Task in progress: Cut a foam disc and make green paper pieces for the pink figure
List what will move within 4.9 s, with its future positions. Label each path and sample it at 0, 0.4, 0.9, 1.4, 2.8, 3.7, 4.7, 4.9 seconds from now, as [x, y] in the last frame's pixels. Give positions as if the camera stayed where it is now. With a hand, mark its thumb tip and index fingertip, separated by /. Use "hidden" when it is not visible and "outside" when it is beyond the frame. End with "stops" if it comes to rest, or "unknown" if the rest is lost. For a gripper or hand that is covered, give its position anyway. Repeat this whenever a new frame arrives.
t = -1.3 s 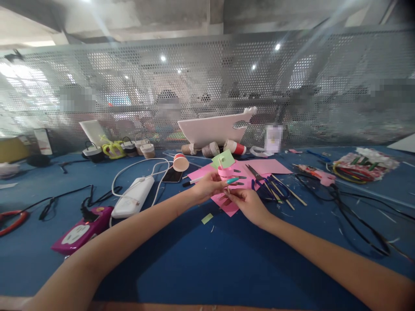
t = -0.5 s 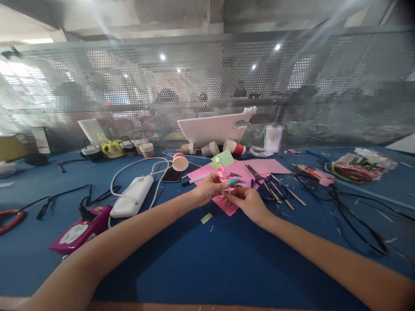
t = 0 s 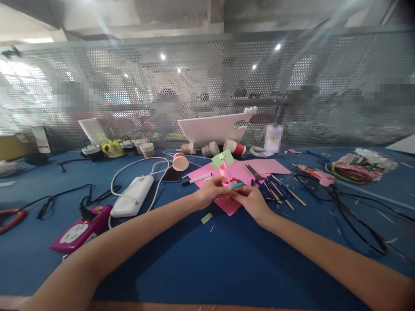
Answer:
pink figure with green star and white base: [228, 180] [225, 179] [227, 178] [230, 177] [227, 174] [227, 171] [217, 165] [209, 167]
left hand: [236, 188]/[232, 185] [235, 187]/[234, 180] [236, 188]/[232, 180] [235, 188]/[231, 172] [230, 182]/[228, 165] [222, 171]/[227, 169] [221, 175]/[213, 162] [215, 175]/[206, 163]
right hand: [227, 192]/[226, 196] [226, 193]/[226, 195] [227, 192]/[225, 194] [231, 188]/[229, 193] [230, 187]/[228, 193] [230, 186]/[227, 189] [224, 194]/[222, 182] [226, 193]/[223, 182]

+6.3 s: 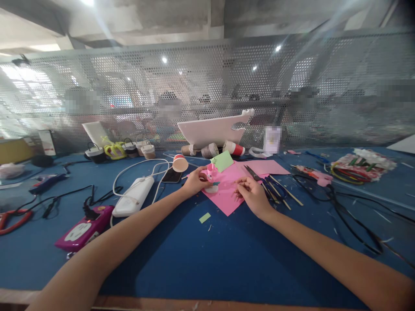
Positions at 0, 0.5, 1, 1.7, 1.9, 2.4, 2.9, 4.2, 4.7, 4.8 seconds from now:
pink figure with green star and white base: [211, 175] [211, 176] [211, 176] [211, 175] [210, 175] [226, 180] stops
left hand: [214, 185]/[211, 171] [214, 186]/[212, 179] [214, 186]/[211, 179] [213, 186]/[212, 176] [214, 185]/[211, 175] [229, 195]/[223, 175] [232, 196]/[226, 177] [232, 195]/[228, 188] stops
right hand: [235, 185]/[237, 184] [233, 188]/[232, 188] [232, 189]/[232, 188] [232, 189]/[232, 188] [231, 189]/[232, 188] [224, 194]/[230, 179] [228, 189]/[228, 187] [227, 190]/[230, 178] [227, 189]/[231, 183] [228, 189]/[232, 183]

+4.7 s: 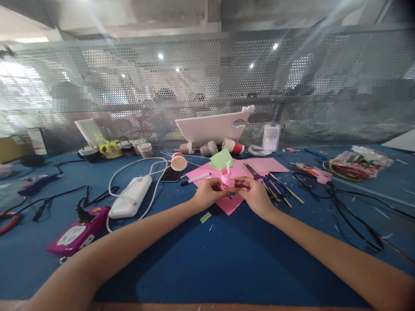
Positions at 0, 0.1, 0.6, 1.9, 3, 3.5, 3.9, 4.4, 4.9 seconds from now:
pink figure with green star and white base: [228, 180] [228, 180] [225, 177] [211, 174] [209, 172] [210, 173] [210, 173] [197, 166] [202, 169]
pink hot glue gun: [316, 172] [316, 172] [316, 172] [316, 172] [311, 171] [312, 146] [273, 158] [235, 174] [233, 176]
left hand: [234, 194]/[229, 189] [234, 195]/[229, 190] [229, 190]/[224, 180] [214, 184]/[210, 173] [212, 182]/[212, 172] [212, 183]/[213, 174] [212, 182]/[211, 174] [206, 171]/[201, 168] [210, 176]/[204, 170]
right hand: [228, 188]/[232, 182] [228, 188]/[232, 182] [230, 188]/[234, 178] [233, 186]/[235, 179] [311, 173]/[322, 179] [308, 155]/[302, 158] [271, 159]/[279, 170] [237, 182]/[245, 181] [237, 183]/[246, 186]

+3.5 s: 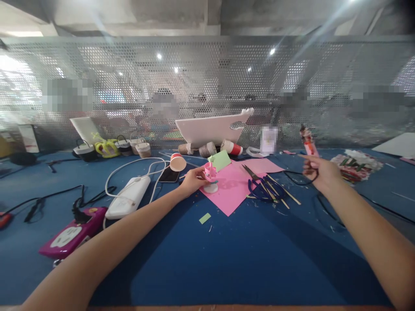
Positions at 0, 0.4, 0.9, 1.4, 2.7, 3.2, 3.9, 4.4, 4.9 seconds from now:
pink figure with green star and white base: [210, 174] [210, 174] [197, 166] [202, 169] [204, 170] [206, 171] [206, 172] [206, 170] [210, 173]
pink hot glue gun: [310, 149] [273, 160] [235, 175] [233, 176] [233, 176] [234, 176] [234, 174] [271, 154] [312, 155]
left hand: [212, 183]/[212, 174] [212, 183]/[211, 175] [206, 172]/[201, 169] [210, 177]/[204, 171] [210, 179]/[206, 172] [210, 180]/[204, 172] [211, 182]/[205, 175] [213, 179]/[209, 171] [214, 183]/[212, 172]
right hand: [306, 157]/[300, 160] [271, 160]/[279, 171] [237, 183]/[245, 182] [236, 184]/[245, 186] [239, 184]/[244, 184] [240, 184]/[244, 182] [240, 180]/[247, 178] [266, 162]/[275, 173] [302, 161]/[315, 170]

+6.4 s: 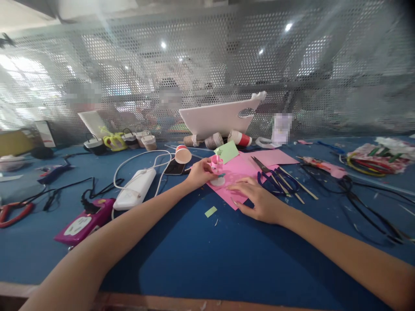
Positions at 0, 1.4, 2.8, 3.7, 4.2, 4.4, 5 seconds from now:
right hand: [238, 203]/[227, 192] [240, 198]/[231, 187] stops

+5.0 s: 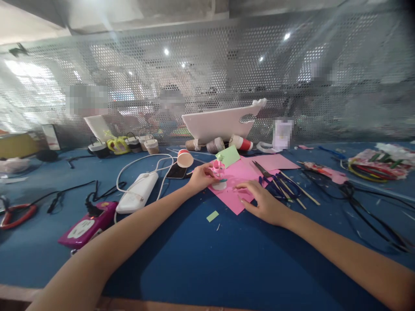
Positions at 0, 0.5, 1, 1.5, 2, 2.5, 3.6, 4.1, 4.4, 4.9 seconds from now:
pink figure with green star and white base: [219, 170] [218, 170] [218, 171] [218, 170] [219, 170] [219, 171] [209, 152] [205, 150] [204, 149] [202, 147]
red and white paper cup: [185, 159] [185, 159] [185, 159] [185, 159] [185, 159] [185, 159] [185, 159] [185, 159] [181, 155] [177, 151]
left hand: [222, 181]/[219, 171] [222, 182]/[221, 172] [222, 182]/[220, 172] [223, 181]/[218, 172] [222, 181]/[220, 170] [223, 181]/[222, 170] [213, 165]/[208, 154] unknown

